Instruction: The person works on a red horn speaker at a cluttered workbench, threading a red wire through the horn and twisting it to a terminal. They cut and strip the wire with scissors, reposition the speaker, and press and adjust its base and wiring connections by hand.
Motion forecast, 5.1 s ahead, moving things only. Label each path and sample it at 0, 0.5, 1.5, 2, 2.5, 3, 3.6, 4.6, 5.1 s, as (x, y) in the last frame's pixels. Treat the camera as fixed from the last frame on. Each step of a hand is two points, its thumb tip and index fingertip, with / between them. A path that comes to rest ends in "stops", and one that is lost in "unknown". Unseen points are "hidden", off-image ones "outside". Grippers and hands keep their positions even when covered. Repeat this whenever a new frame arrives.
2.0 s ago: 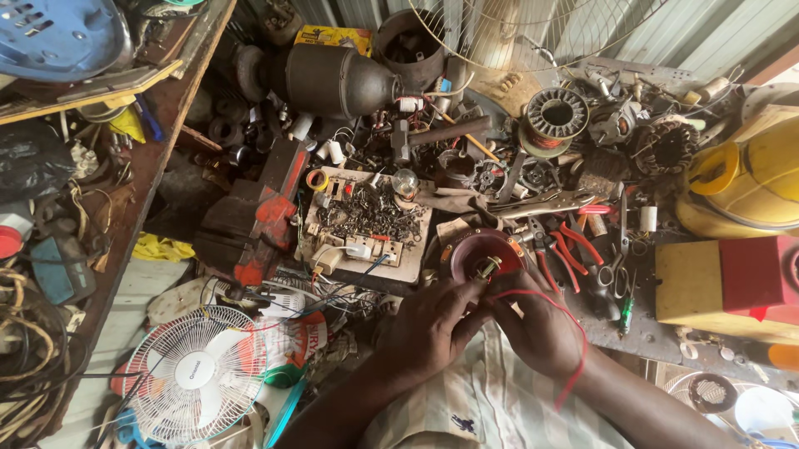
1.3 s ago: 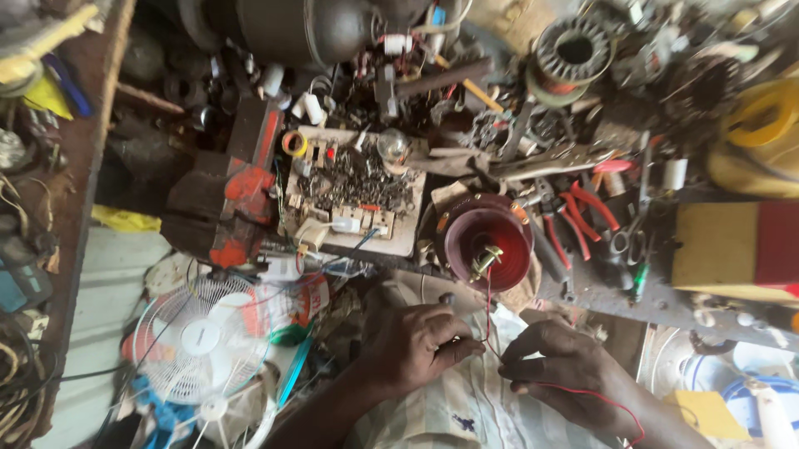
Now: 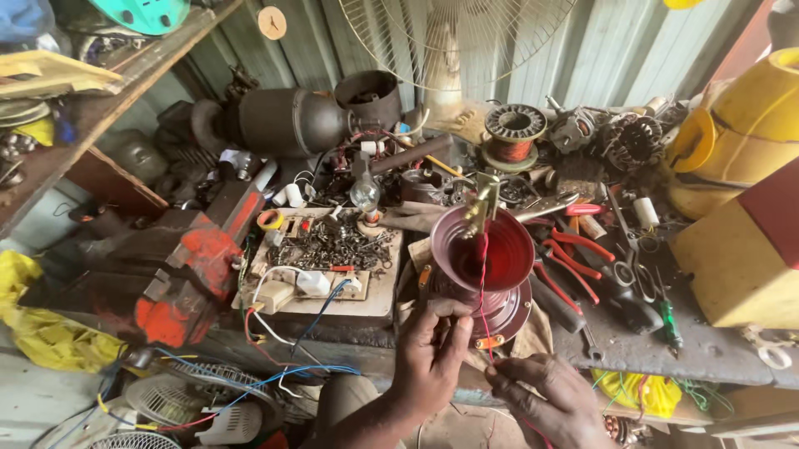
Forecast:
red and black twisted wire: (483, 299) (483, 304) (476, 291) (486, 290) (496, 291) (500, 299) (498, 296) (487, 305) (480, 303)
left hand: (467, 320)/(467, 317) (473, 328)/(473, 312) (468, 341)/(476, 328) (478, 343)/(483, 330) (488, 345)/(494, 328) (487, 350)/(498, 328) (486, 351)/(489, 333) (485, 360)/(483, 344) (478, 373)/(480, 344)
right hand: (505, 405)/(491, 374) (484, 400)/(477, 378) (509, 385)/(532, 355) (491, 366)/(501, 346) (503, 363)/(520, 346) (494, 376)/(503, 358) (497, 386)/(495, 371) (501, 395)/(502, 384) (493, 393)/(509, 371)

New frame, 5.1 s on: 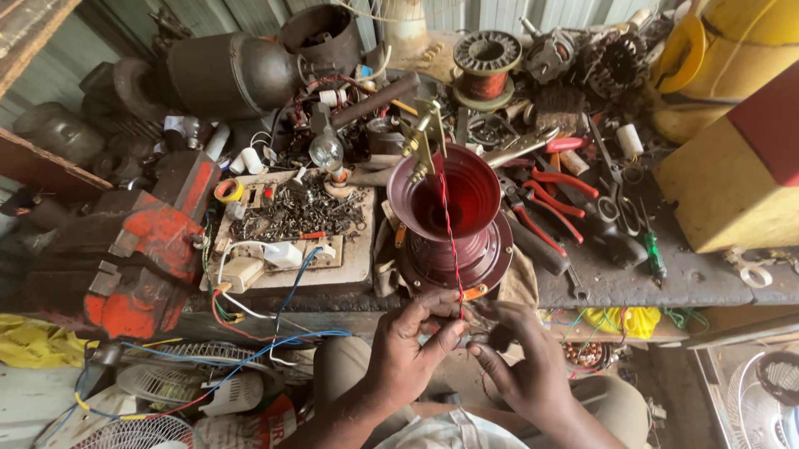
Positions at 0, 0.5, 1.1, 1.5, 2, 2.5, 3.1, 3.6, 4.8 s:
red and black twisted wire: (453, 256) (446, 260) (446, 270) (443, 264) (442, 265) (435, 267) (438, 274) (440, 281) (446, 269)
left hand: (457, 329)/(457, 298) (463, 337)/(461, 308) (461, 336)/(456, 324) (461, 344)/(454, 327) (469, 353)/(463, 341) (463, 349)/(462, 337) (475, 364)/(470, 342) (468, 357)/(462, 341) (468, 352)/(471, 334)
right hand: (475, 346)/(489, 322) (465, 365)/(466, 347) (467, 370)/(473, 356) (468, 365)/(482, 343) (464, 374)/(470, 364) (465, 363)/(467, 349) (476, 385)/(484, 369) (500, 377)/(499, 360) (492, 407)/(490, 386)

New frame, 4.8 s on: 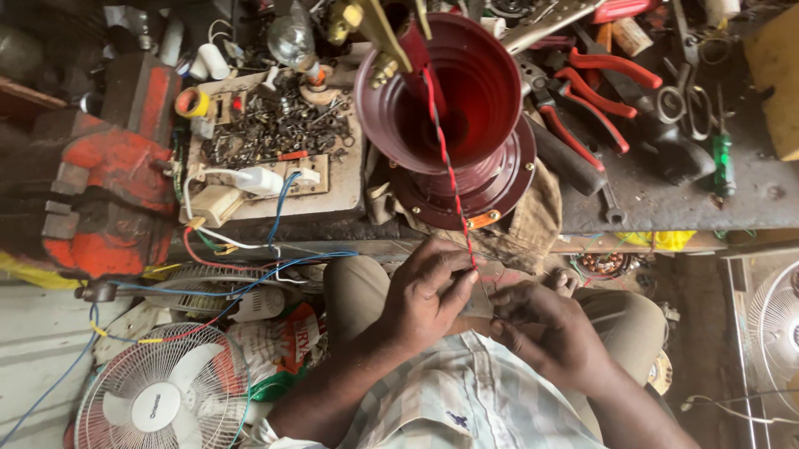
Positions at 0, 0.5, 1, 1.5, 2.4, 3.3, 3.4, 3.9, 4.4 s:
red and black twisted wire: (452, 181) (456, 184) (453, 185) (454, 185) (447, 181) (417, 197) (416, 197) (409, 196) (401, 202)
left hand: (474, 276)/(478, 258) (487, 295)/(490, 281) (488, 303)/(493, 284) (491, 300)/(489, 287) (520, 316)/(527, 298) (500, 325)/(512, 306) (497, 324)/(509, 306) (503, 308)/(500, 290) (494, 305)/(496, 290)
right hand: (499, 328)/(499, 308) (497, 319)/(495, 304) (508, 312)/(505, 296) (502, 321)/(507, 303) (509, 314)/(518, 294) (521, 311)/(528, 285) (516, 311)/(521, 290) (531, 308)/(539, 300) (562, 323)/(567, 292)

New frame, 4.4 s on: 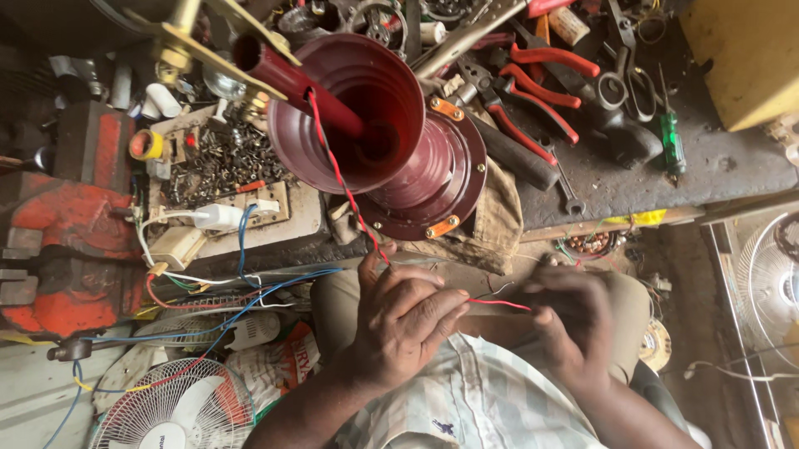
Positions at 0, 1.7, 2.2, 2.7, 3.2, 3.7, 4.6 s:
red and black twisted wire: (360, 218) (391, 201) (384, 190) (377, 185) (360, 183) stops
metal scissors: (625, 59) (625, 59) (593, 62) (684, 306) (494, 300) (494, 291) (537, 301)
left hand: (467, 309)/(464, 295) (452, 313)/(469, 288) (450, 308)/(449, 290) (458, 276)/(452, 263) (469, 289)/(469, 273) (469, 294)/(474, 281) (472, 297)/(473, 290)
right hand: (540, 317)/(543, 284) (653, 138)/(646, 140) (613, 49)/(635, 19) (678, 299)/(694, 258) (488, 334)/(533, 285) (483, 307)/(523, 287) (510, 274)/(529, 280)

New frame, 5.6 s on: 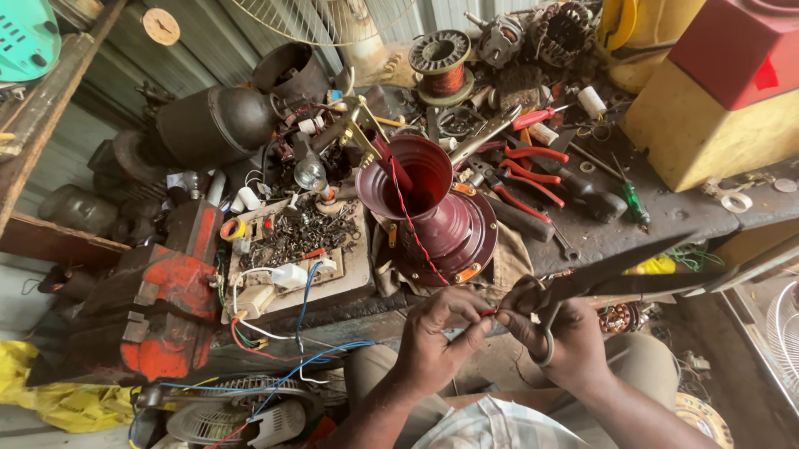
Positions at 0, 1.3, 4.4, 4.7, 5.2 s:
red and black twisted wire: (418, 243) (395, 236) hidden (408, 218) (408, 218)
metal scissors: (577, 284) (503, 318) hidden hidden hidden
blue test leads with yellow tape: (281, 382) (281, 382) (253, 394) (244, 395) (293, 393)
left hand: (487, 324)/(473, 321) (473, 318)/(467, 312) (200, 384)/(211, 365) (205, 394)/(223, 385) (330, 391)/(334, 384)
right hand: (504, 320)/(528, 321) (491, 371)/(520, 338) (656, 239)/(671, 237) (636, 269)/(645, 260) (428, 406)/(413, 334)

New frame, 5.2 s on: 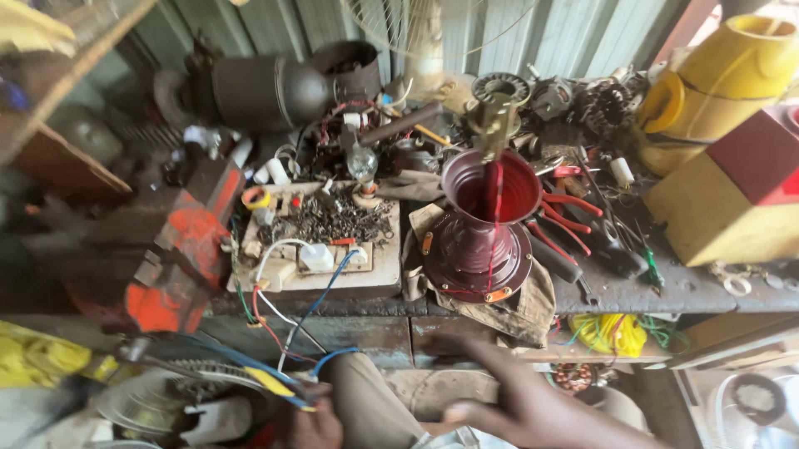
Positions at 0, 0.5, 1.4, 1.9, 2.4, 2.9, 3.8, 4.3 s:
blue test leads with yellow tape: (277, 384) (378, 414) (499, 407) (599, 384) (572, 344) (575, 375) (417, 427) (386, 395)
left hand: (320, 389)/(323, 384) (388, 420)/(380, 407) (407, 430)/(402, 406) (482, 373)/(487, 345) (610, 334)/(620, 328) (581, 350)/(594, 336) (368, 348)/(369, 338) (358, 305)/(350, 310)
right hand: (457, 416)/(445, 343) (328, 354)/(325, 320) (655, 319)/(643, 319) (594, 367)/(582, 358) (566, 352)/(572, 337) (607, 365)/(620, 325) (598, 351)/(596, 342) (536, 391)/(535, 374)

